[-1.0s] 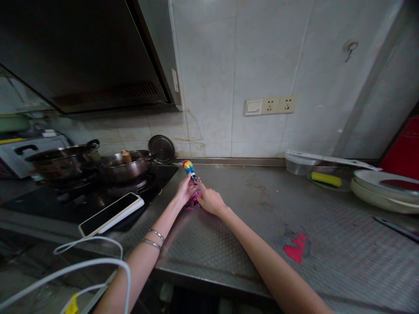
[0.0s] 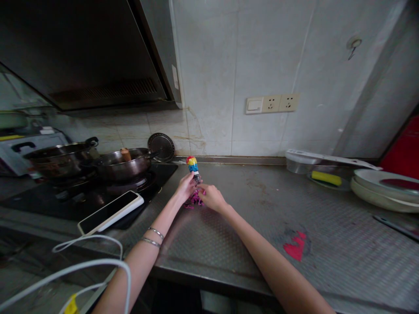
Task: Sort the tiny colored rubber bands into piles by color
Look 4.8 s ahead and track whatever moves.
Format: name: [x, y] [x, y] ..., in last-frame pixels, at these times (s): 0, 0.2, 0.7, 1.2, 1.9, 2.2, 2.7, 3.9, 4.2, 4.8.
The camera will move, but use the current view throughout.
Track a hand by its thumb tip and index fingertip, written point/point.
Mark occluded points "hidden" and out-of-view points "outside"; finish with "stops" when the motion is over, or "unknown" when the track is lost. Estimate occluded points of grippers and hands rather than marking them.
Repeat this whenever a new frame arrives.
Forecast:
clear bulb-shaped bottle of colored rubber bands: [193, 167] [195, 166] [210, 175] [209, 176] [205, 165] [198, 168] [200, 163] [208, 159] stops
left hand: [195, 173]/[196, 174] [197, 175]/[196, 172] [206, 186]/[207, 178] [204, 190]/[206, 186] [198, 185]/[198, 180] [196, 179]/[198, 178] [198, 180]/[197, 178] [200, 175]/[200, 177] [203, 179]/[203, 180] [198, 181]/[198, 178]
right hand: [201, 193]/[197, 189] [204, 188]/[200, 187] [207, 177]/[211, 173] [208, 175]/[208, 175] [205, 165]/[203, 162] [198, 169]/[195, 163] [200, 169]/[199, 159] [210, 157]/[208, 157] stops

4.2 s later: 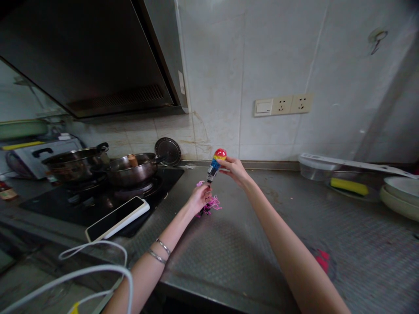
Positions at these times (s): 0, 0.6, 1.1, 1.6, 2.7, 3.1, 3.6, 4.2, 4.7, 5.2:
clear bulb-shaped bottle of colored rubber bands: [216, 163] [215, 165] [214, 165] [213, 166] [212, 165] [208, 168] [213, 167] [214, 166] [209, 173] [203, 174]
left hand: [210, 185]/[209, 186] [204, 188]/[205, 184] [211, 187]/[210, 177] [208, 189]/[208, 180] [205, 182]/[209, 182] [206, 182]/[210, 184] [210, 186]/[213, 185] [203, 185]/[205, 182] [204, 178]/[210, 180] [201, 177]/[206, 180]
right hand: [219, 160]/[216, 160] [217, 163]/[215, 162] [214, 165]/[212, 162] [214, 165]/[213, 163] [214, 164]/[211, 163] [210, 168]/[207, 166] [214, 165]/[211, 164] [215, 164]/[212, 163] [208, 171]/[207, 170] [209, 170]/[210, 165]

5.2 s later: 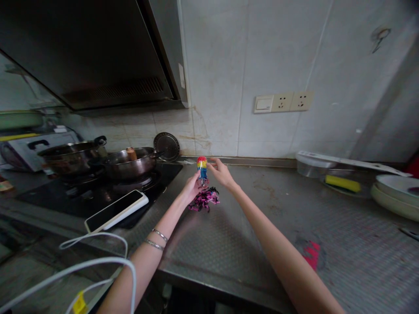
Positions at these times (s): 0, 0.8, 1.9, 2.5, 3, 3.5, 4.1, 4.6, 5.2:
left hand: [200, 172]/[205, 175] [202, 173]/[207, 175] [204, 174]/[207, 178] [198, 172]/[202, 175] [201, 176]/[200, 172] [197, 172]/[203, 176] [206, 177]/[210, 180] [206, 179]/[209, 181] [199, 175]/[204, 177]
right hand: [208, 165]/[209, 160] [212, 195]/[208, 177] [211, 203]/[207, 186] [209, 202]/[205, 186] [210, 202]/[206, 190] [210, 203]/[205, 186] [212, 201]/[212, 179] [212, 203]/[209, 184] [210, 207]/[205, 192]

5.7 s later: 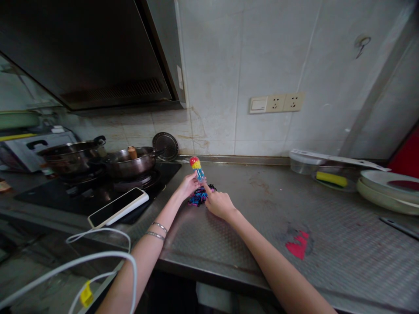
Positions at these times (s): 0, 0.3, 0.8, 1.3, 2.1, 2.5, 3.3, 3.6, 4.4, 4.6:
clear bulb-shaped bottle of colored rubber bands: [197, 168] [204, 171] [207, 172] [203, 170] [199, 168] [201, 166] [208, 160] [211, 157] [212, 159] [214, 160]
left hand: [197, 172]/[202, 173] [203, 175]/[208, 177] [206, 178]/[211, 180] [204, 176]/[207, 177] [199, 174]/[199, 171] [199, 172]/[201, 170] [196, 172]/[197, 174] [198, 173]/[202, 169] [205, 176]/[208, 172] [202, 175]/[206, 173]
right hand: [208, 199]/[205, 182] [208, 198]/[208, 179] [210, 198]/[210, 182] [209, 200]/[207, 180] [212, 194]/[209, 192] [210, 173]/[212, 164] [207, 154]/[211, 148] [214, 150]/[217, 146] [211, 153]/[214, 150] [213, 153]/[218, 150]

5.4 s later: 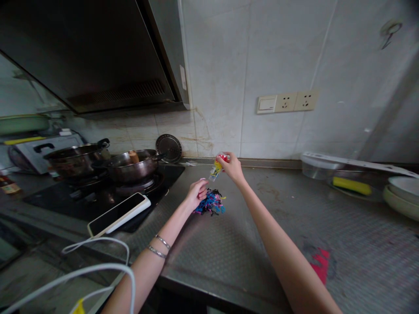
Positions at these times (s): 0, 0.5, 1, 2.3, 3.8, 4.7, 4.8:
left hand: [208, 181]/[207, 185] [205, 184]/[204, 182] [209, 186]/[212, 179] [211, 190]/[212, 173] [205, 183]/[205, 189] [204, 184]/[207, 183] [205, 185]/[207, 183]
right hand: [218, 158]/[223, 154] [211, 162]/[217, 158] [216, 158]/[221, 156] [212, 160]/[217, 156] [214, 163]/[218, 155] [211, 166]/[215, 156] [211, 166]/[215, 156]

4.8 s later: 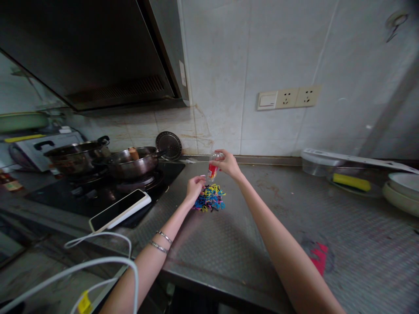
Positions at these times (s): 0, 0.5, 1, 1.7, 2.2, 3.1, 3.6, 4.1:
left hand: [205, 181]/[207, 180] [207, 182]/[208, 180] [206, 182]/[207, 176] [212, 188]/[213, 172] [211, 181]/[214, 176] [210, 182]/[213, 170] [212, 181]/[213, 176] [213, 182]/[213, 177]
right hand: [211, 162]/[215, 152] [211, 160]/[214, 149] [214, 155]/[219, 148] [211, 157]/[218, 152] [214, 157]/[221, 151] [210, 158]/[217, 153] [213, 157]/[221, 152] [216, 155]/[222, 152]

